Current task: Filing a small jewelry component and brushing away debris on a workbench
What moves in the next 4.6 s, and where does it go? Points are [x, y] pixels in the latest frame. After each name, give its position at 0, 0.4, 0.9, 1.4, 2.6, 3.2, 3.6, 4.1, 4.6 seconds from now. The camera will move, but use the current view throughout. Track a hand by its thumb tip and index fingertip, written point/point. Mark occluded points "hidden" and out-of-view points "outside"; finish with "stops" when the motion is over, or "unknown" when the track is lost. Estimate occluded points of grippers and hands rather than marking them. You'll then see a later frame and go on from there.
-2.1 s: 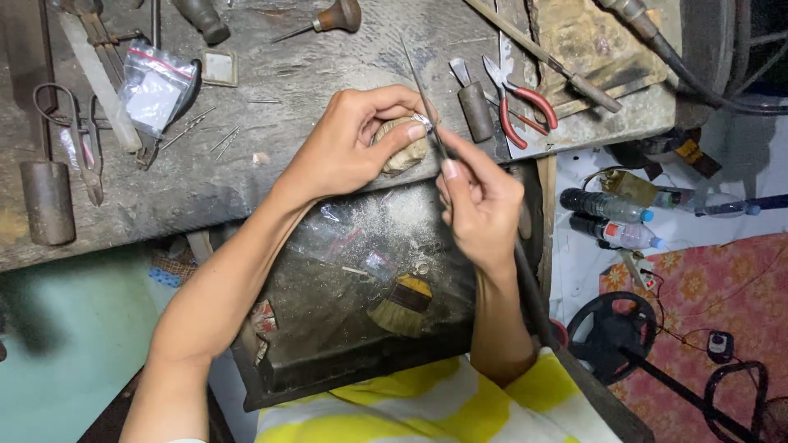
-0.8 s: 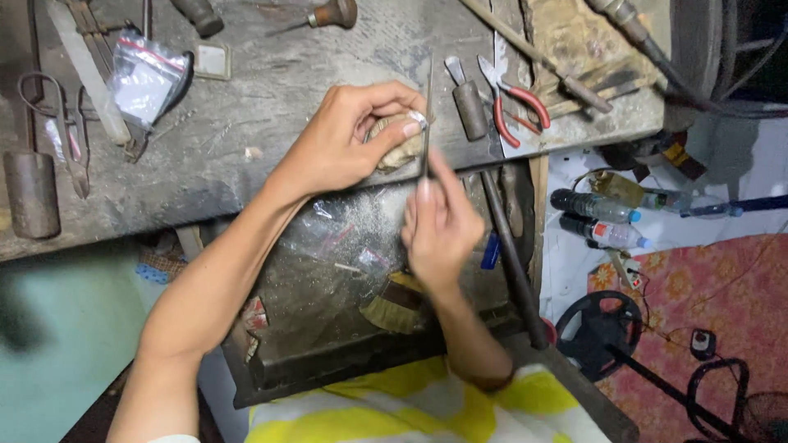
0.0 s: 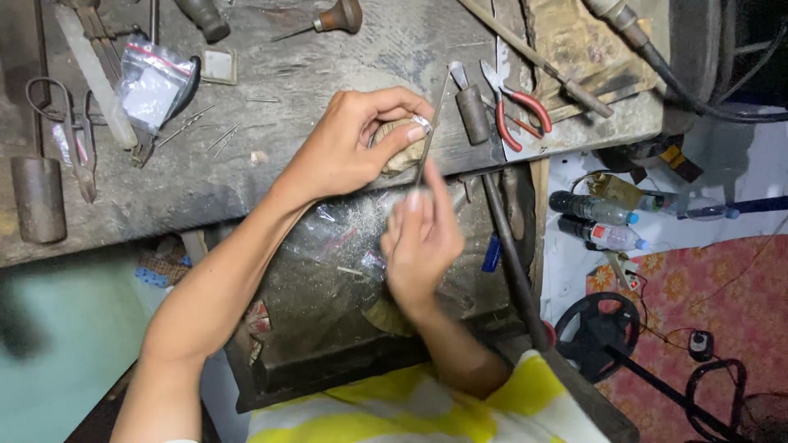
thin metal needle file: [430, 138] [419, 165] [430, 135] [433, 122] [433, 151] [431, 130] [439, 139] [431, 127] [438, 141]
left hand: [420, 125]/[436, 115] [418, 130]/[435, 118] [416, 130]/[433, 118] [418, 131]/[433, 119] [422, 130]/[431, 124] stops
right hand: [412, 200]/[431, 163] [401, 211]/[420, 178] [411, 189]/[431, 153] [423, 186]/[434, 151] [435, 204]/[442, 171] [445, 166]/[444, 135] [463, 177]/[449, 150] [462, 167]/[445, 141] [465, 185]/[451, 155]

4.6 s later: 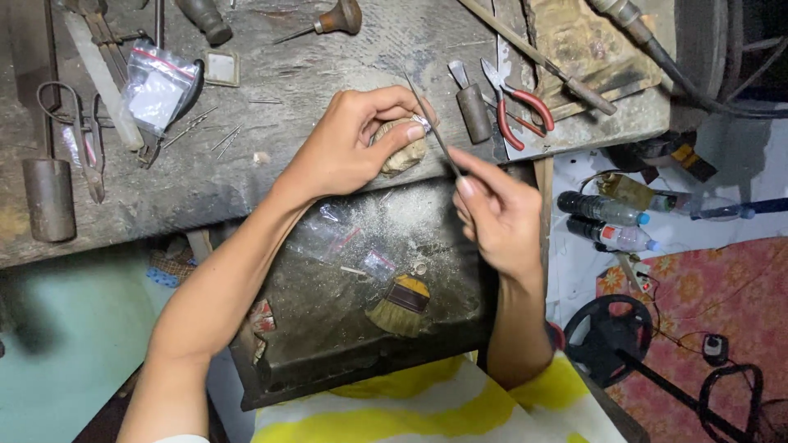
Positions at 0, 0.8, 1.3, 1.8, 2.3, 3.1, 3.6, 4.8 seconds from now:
thin metal needle file: [438, 139] [438, 166] [431, 117] [433, 146] [431, 153] [437, 108] [423, 160] [432, 144]
right hand: [466, 184]/[451, 153] [447, 212]/[444, 177] [440, 170]/[440, 133] [440, 196]/[439, 160] [432, 203]/[437, 167] [427, 176]/[439, 140] [411, 207]/[426, 170] [432, 200]/[437, 166]

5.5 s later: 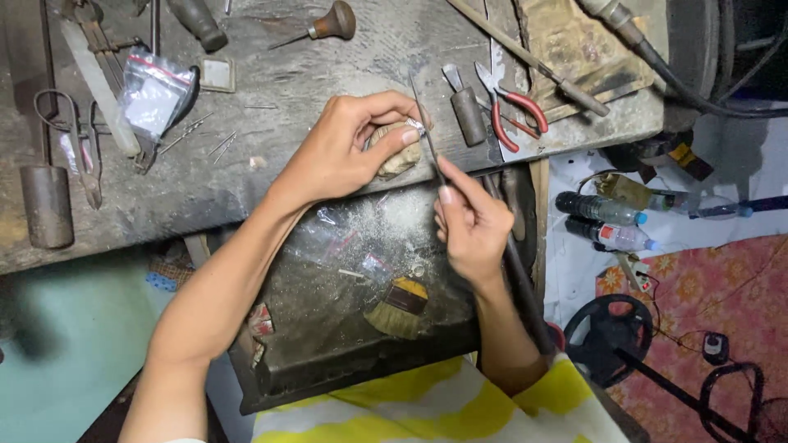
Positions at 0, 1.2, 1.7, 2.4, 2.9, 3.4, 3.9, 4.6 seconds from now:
thin metal needle file: [432, 149] [433, 157] [451, 137] [422, 119] [431, 149] [432, 194] [426, 137] [424, 135]
right hand: [446, 190]/[442, 162] [445, 194]/[439, 173] [460, 186]/[461, 158] [438, 165]/[430, 145] [444, 189]/[438, 167] [434, 225]/[442, 197] [419, 191]/[428, 154] [412, 186]/[418, 157]

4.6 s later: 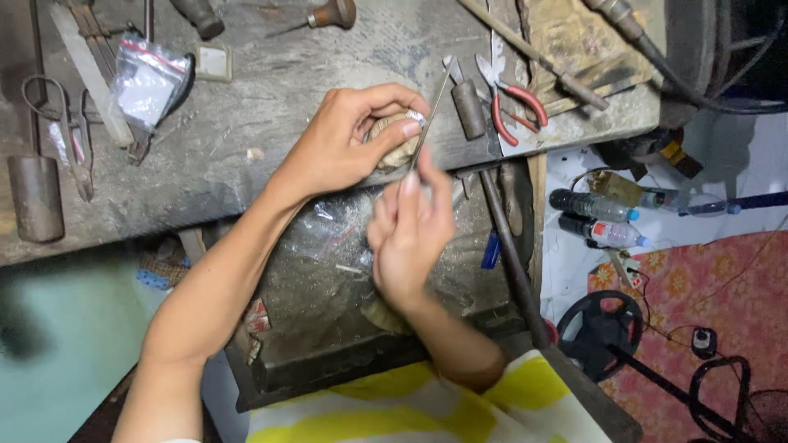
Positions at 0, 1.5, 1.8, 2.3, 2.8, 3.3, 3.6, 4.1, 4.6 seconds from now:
thin metal needle file: [425, 129] [433, 108] [431, 104] [426, 151] [425, 113] [431, 137] [426, 125] [473, 142] [473, 169]
left hand: [419, 126]/[430, 113] [419, 125]/[431, 114] [416, 124]/[427, 111] [415, 126]/[426, 115] [415, 126]/[423, 116] [416, 127]/[423, 118] [418, 128]/[422, 118] [425, 146]/[428, 112] [430, 174]/[444, 161]
right hand: [413, 181]/[418, 152] [419, 168]/[418, 146] [421, 166]/[420, 154] [422, 206]/[419, 192] [431, 158]/[424, 145] [450, 176]/[439, 162] [449, 164]/[439, 145] [480, 177]/[474, 150] [472, 219]/[465, 194]

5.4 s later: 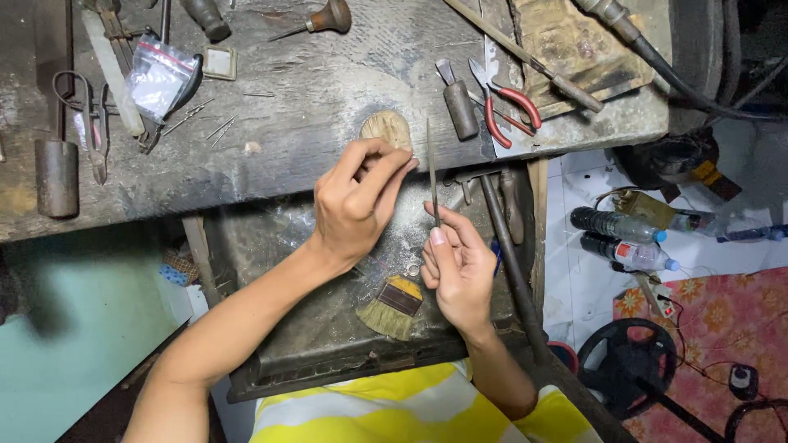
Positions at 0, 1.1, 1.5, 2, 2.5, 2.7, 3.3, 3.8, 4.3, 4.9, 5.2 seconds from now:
thin metal needle file: [433, 191] [419, 200] [416, 196] [417, 199] [415, 148] [414, 187] [415, 150] [428, 182] [423, 185] [415, 207] [411, 211]
left hand: [408, 159]/[409, 159] [404, 144]/[403, 156] [407, 147]/[401, 159] [409, 148]/[402, 155] [405, 146]/[402, 153] stops
right hand: [435, 236]/[426, 206] [420, 245]/[424, 213] [420, 243]/[422, 213] [419, 243]/[420, 214] [415, 210]/[408, 185] [409, 236]/[400, 215] [410, 204]/[403, 189] [425, 225]/[425, 199] [421, 230]/[415, 206] [408, 245]/[405, 225] [401, 247]/[397, 230]

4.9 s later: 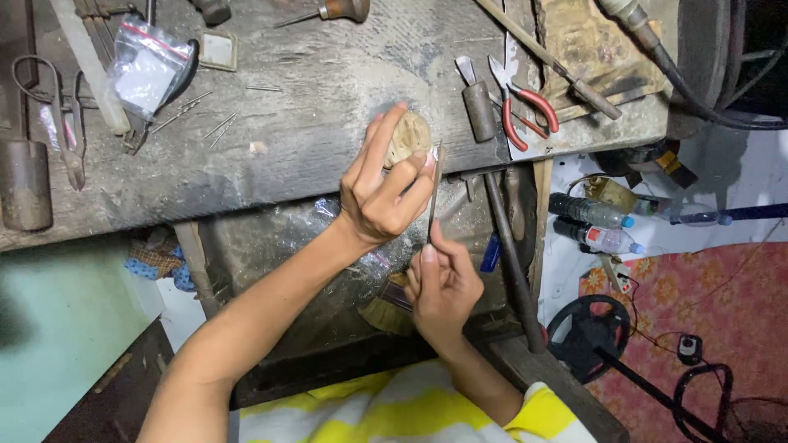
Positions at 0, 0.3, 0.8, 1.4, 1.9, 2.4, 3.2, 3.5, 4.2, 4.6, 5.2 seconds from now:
thin metal needle file: [432, 212] [427, 216] [437, 165] [437, 198] [437, 160] [448, 196] [436, 154] [435, 178] [433, 168] [433, 175] [436, 160]
right hand: [425, 251]/[422, 230] [417, 253]/[413, 235] [428, 214]/[424, 201] [443, 231]/[435, 219] [451, 205]/[440, 191] [460, 228]/[449, 216] [442, 209]/[428, 196] [435, 224]/[424, 211] [426, 216]/[423, 201] [424, 221]/[420, 205] [432, 210]/[420, 200]

